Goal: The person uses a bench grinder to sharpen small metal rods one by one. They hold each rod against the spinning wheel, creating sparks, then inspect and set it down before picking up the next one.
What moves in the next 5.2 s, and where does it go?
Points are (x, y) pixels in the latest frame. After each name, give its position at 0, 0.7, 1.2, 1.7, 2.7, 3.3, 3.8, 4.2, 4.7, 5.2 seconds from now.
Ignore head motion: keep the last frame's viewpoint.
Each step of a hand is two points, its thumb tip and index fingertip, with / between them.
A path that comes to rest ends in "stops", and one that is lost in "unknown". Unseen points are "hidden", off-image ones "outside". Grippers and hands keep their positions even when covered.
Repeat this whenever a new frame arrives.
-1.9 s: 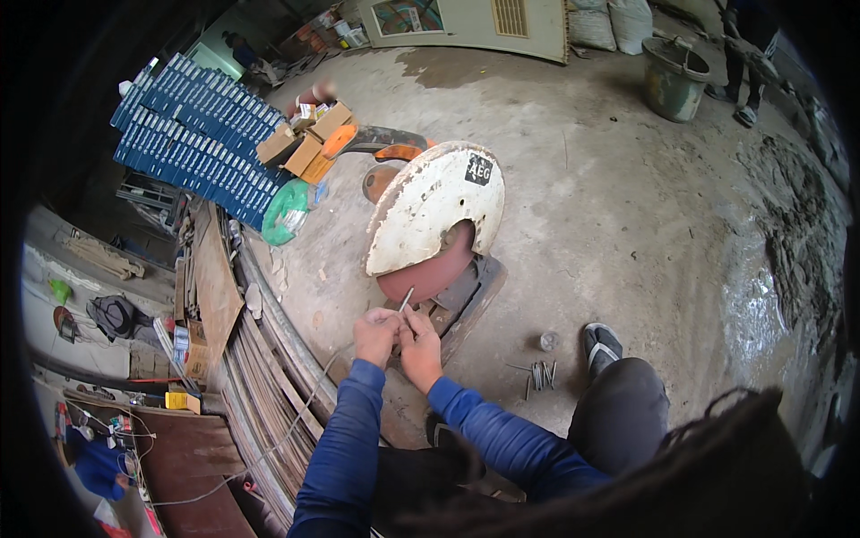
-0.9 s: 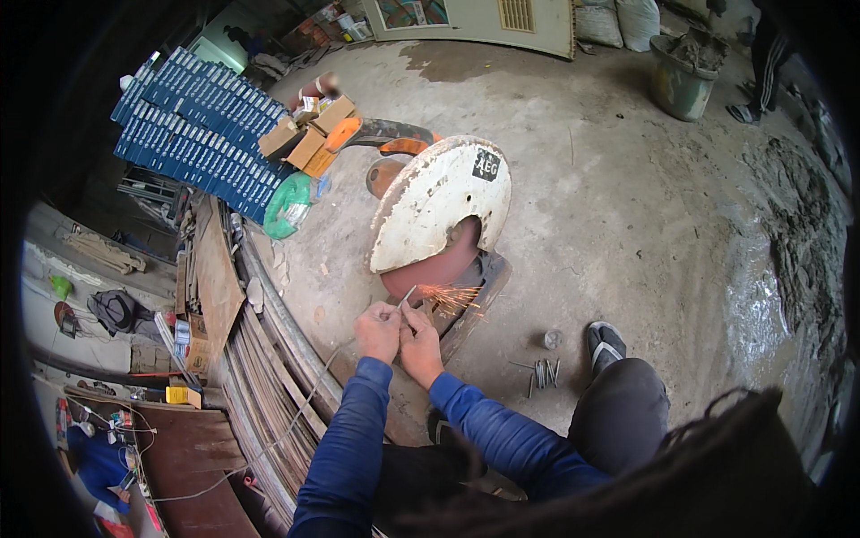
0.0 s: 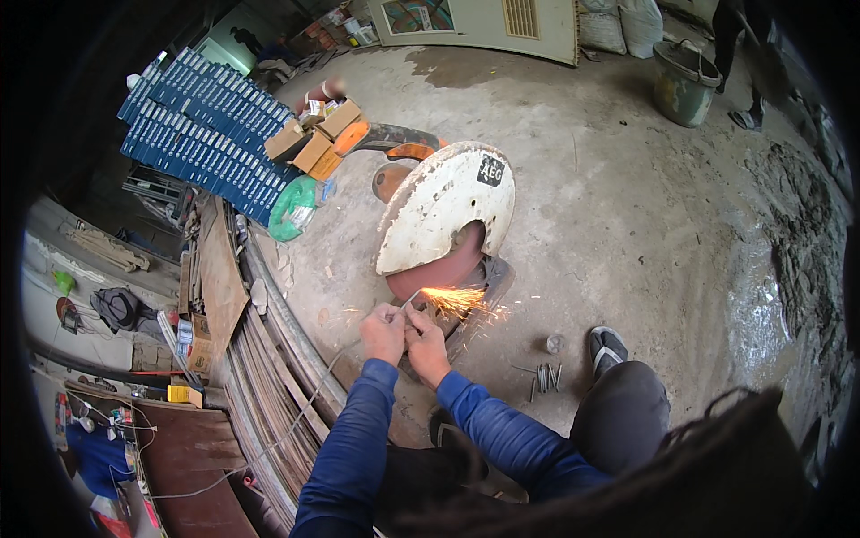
small metal rod: (411, 300) (408, 303) (410, 305) (409, 303) (415, 297) (416, 300) (408, 300) (407, 301) (419, 299) (500, 349)
left hand: (399, 313)/(399, 315) (396, 318)/(399, 319) (399, 321)/(403, 320) (400, 317)/(404, 317) (408, 317)/(407, 317) (408, 320)/(408, 317) (398, 317)/(400, 316) (397, 317)/(398, 316) (407, 321)/(406, 316) (488, 352)/(486, 352)

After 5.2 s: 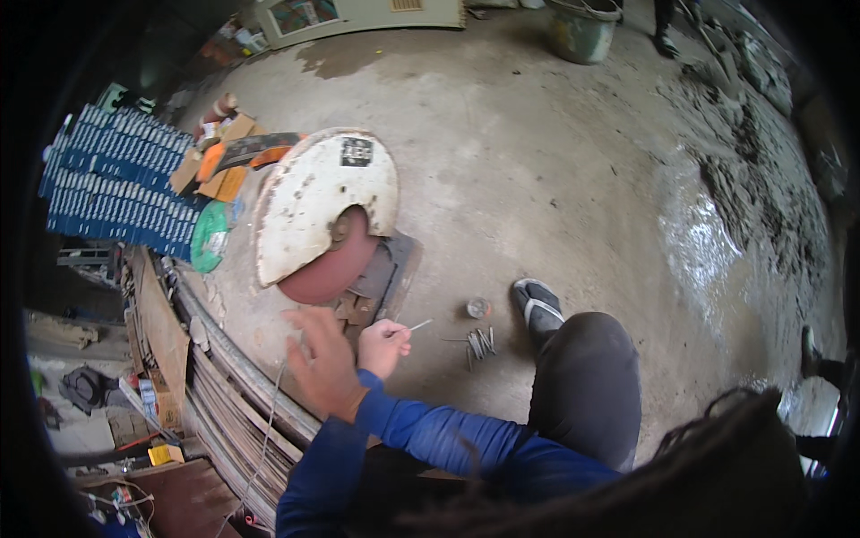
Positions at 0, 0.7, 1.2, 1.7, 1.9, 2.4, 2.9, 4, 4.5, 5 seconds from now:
small metal rod: (418, 327) (466, 313) (460, 343) (467, 362) (469, 361) hidden hidden hidden hidden hidden
small metal rod: (456, 340) (456, 340) (456, 340) (456, 340) (456, 340) (435, 338) (342, 316) (308, 298) stops
white corded switch: (304, 347) (328, 299) (316, 320) (330, 314) (334, 314) (342, 318) hidden hidden hidden hidden
left hand: (406, 333)/(405, 333) (461, 313)/(458, 315) (451, 351)/(451, 354) (468, 373)/(461, 374) (470, 373)/(464, 374) (447, 345)/(447, 347) (340, 333)/(341, 335) (307, 318)/(310, 318) stops
right hand: (299, 345)/(294, 314) (320, 290)/(319, 265) (311, 310)/(305, 291) (325, 305)/(320, 291) (327, 306)/(323, 291) (336, 308)/(333, 293) (364, 331)/(365, 323) (322, 342)/(314, 311) stops

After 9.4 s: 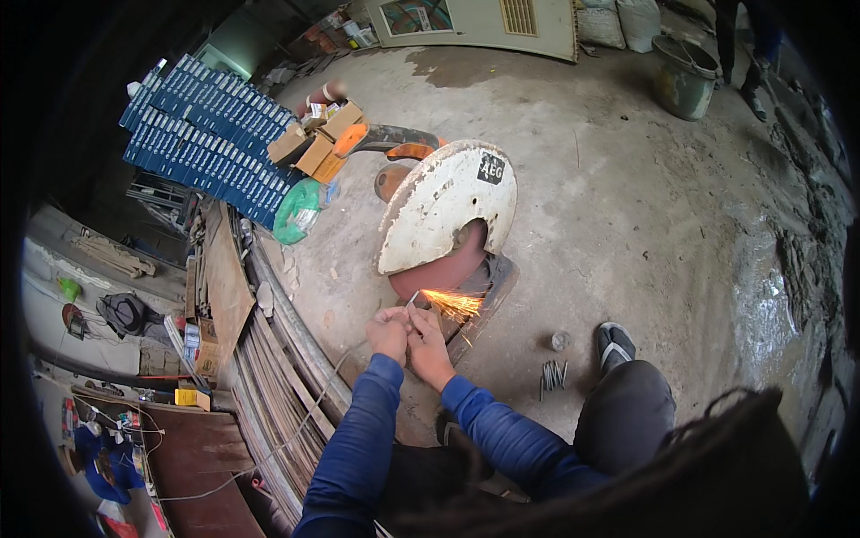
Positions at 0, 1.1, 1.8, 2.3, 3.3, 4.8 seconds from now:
small metal rod: (411, 300) (464, 313) (448, 318) (436, 322) (417, 298) (415, 304)
left hand: (403, 313)/(403, 310) (451, 328)/(453, 325) (551, 339)/(549, 341) (430, 334)/(436, 335) (410, 313)/(414, 313) (405, 315)/(410, 315)
right hand: (410, 331)/(406, 307) (443, 337)/(451, 311) (472, 287)/(477, 263) (453, 338)/(454, 322) (418, 332)/(417, 311) (409, 335)/(410, 313)

